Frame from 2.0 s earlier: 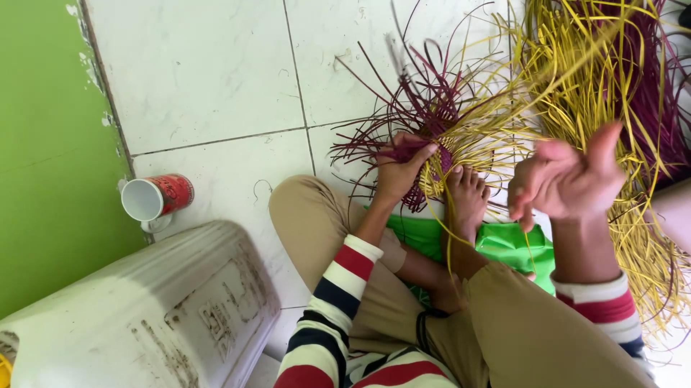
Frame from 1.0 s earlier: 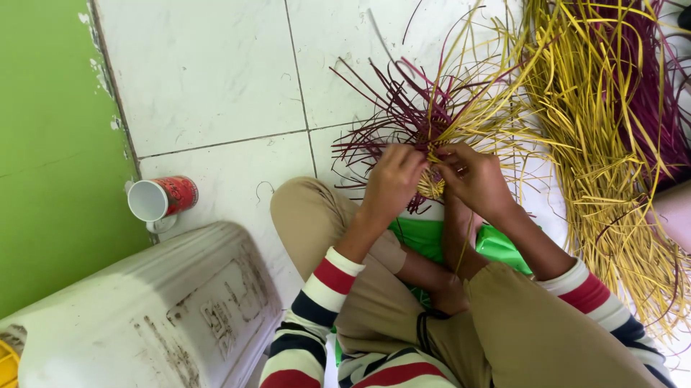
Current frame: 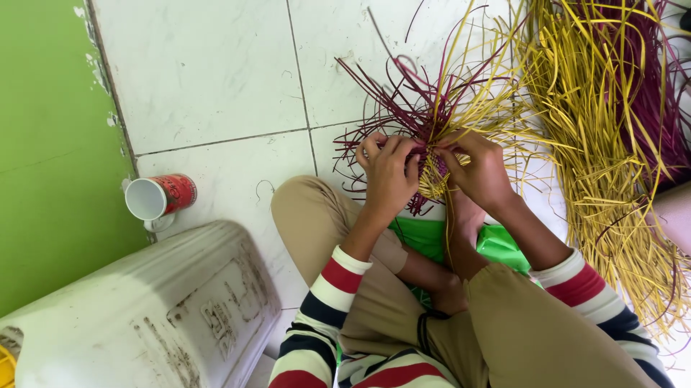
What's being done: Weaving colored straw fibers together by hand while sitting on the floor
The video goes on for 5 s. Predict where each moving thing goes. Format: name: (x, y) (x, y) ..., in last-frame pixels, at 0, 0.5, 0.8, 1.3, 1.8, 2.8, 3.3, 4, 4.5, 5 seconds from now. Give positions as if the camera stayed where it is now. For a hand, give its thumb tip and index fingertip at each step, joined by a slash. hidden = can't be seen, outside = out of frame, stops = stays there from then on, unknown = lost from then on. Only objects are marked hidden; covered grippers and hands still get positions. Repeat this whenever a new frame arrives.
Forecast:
left hand: (417, 157)/(416, 151) (417, 153)/(427, 154) (423, 164)/(416, 161) (428, 152)/(426, 148) (432, 155)/(421, 148) (430, 150)/(429, 143) (432, 149)/(428, 142) (434, 149)/(431, 142) (429, 148)/(430, 141) (426, 146)/(431, 140)
right hand: (440, 149)/(438, 144) (433, 150)/(426, 152) (426, 158)/(430, 148) (440, 137)/(457, 138) (440, 171)/(431, 167) (439, 145)/(434, 143) (438, 166)/(431, 169) (444, 144)/(437, 137) (439, 146)/(444, 141) (438, 145)/(434, 137)

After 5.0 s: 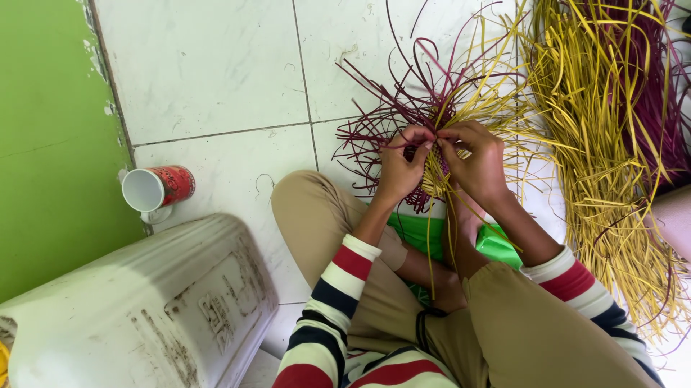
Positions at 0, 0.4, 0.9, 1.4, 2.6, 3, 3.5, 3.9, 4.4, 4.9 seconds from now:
left hand: (431, 142)/(436, 136) (427, 140)/(435, 140) (438, 147)/(434, 138) (432, 140)/(431, 139) (445, 145)/(440, 138) (441, 145)/(437, 143) (439, 145)/(437, 143) (440, 143)/(434, 140) (440, 148)/(437, 143) (446, 147)/(439, 139)
right hand: (443, 141)/(439, 133) (440, 141)/(435, 135) (443, 139)/(442, 135) (447, 163)/(427, 169) (451, 169)/(453, 161) (450, 152)/(455, 151) (446, 155)/(447, 154) (446, 154)/(449, 150) (456, 154)/(456, 151) (451, 150)/(452, 145)

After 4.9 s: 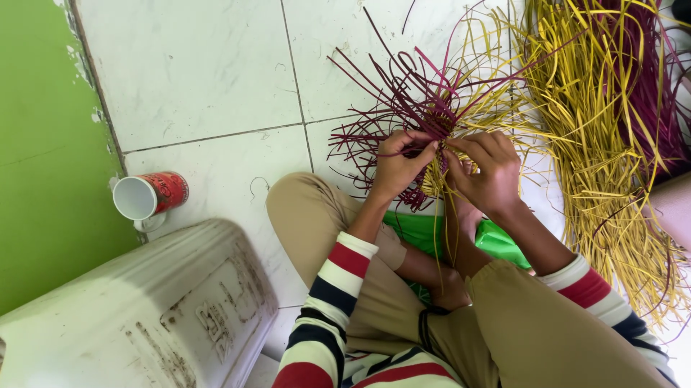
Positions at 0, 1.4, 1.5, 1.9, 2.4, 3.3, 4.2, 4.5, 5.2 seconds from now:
maroon and yellow straw weaving: (434, 148) (433, 149) (432, 148) (426, 158) (414, 161) stops
left hand: (441, 144)/(433, 136) (445, 145)/(438, 141) (462, 141)/(447, 142) (428, 121)/(423, 164) (295, 79)/(271, 60) (392, 158)/(391, 163) (400, 156)/(396, 156) (404, 155)/(404, 158) (405, 163)/(403, 164)
right hand: (446, 147)/(447, 143) (440, 156)/(461, 142) (436, 166)/(449, 159) (412, 201)/(444, 178) (425, 194)/(430, 184) (431, 177)/(430, 156) (418, 166)/(422, 165) (414, 172)/(420, 173) (415, 150)/(420, 158)

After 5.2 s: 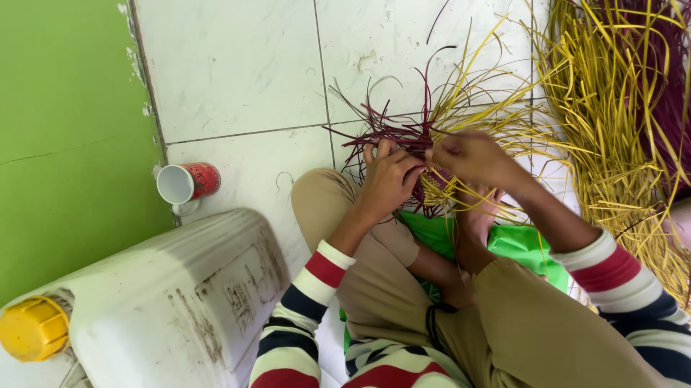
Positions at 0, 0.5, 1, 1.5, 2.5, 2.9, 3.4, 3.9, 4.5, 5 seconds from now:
left hand: (422, 166)/(420, 167) (419, 163)/(413, 162) (420, 163)/(409, 163) (417, 162)/(412, 162) (423, 152)/(421, 153) (422, 156)/(423, 153) (420, 153)/(425, 153) (420, 157)/(422, 154) stops
right hand: (432, 154)/(437, 162) (430, 176)/(434, 172) (421, 164)/(416, 156) (422, 173)/(420, 166) (442, 174)/(437, 151) (434, 153)/(432, 149) (429, 152)/(430, 146) (430, 151)/(430, 147) (428, 147)/(424, 146) (423, 194)/(425, 177)

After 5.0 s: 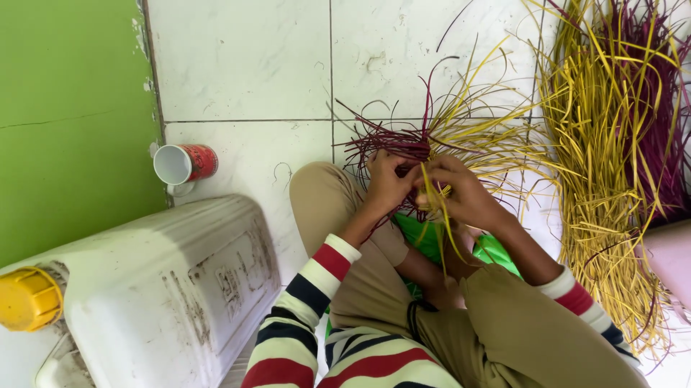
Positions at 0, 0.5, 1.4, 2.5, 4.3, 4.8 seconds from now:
right hand: (419, 202)/(421, 185) (513, 133)/(462, 156) (422, 176)/(413, 164) (465, 171)/(456, 160) (443, 161)/(443, 153) (439, 167)/(438, 161)

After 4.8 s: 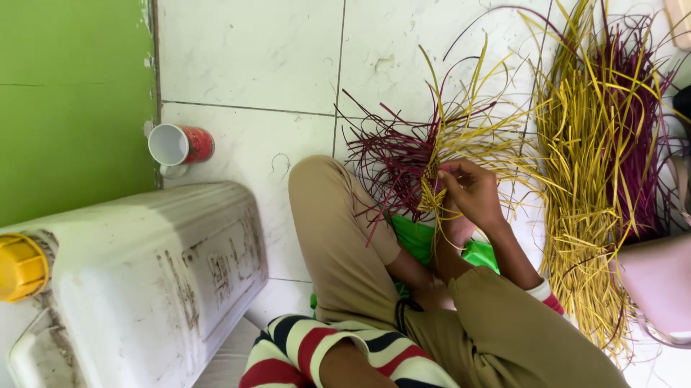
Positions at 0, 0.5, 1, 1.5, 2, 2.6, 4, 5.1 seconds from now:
right hand: (440, 172)/(440, 166) (440, 173)/(441, 167) (423, 180)/(423, 173) (424, 179)/(422, 175) (427, 172)/(425, 166) (434, 174)/(431, 168) (433, 168)/(433, 168) (431, 170)/(434, 163)

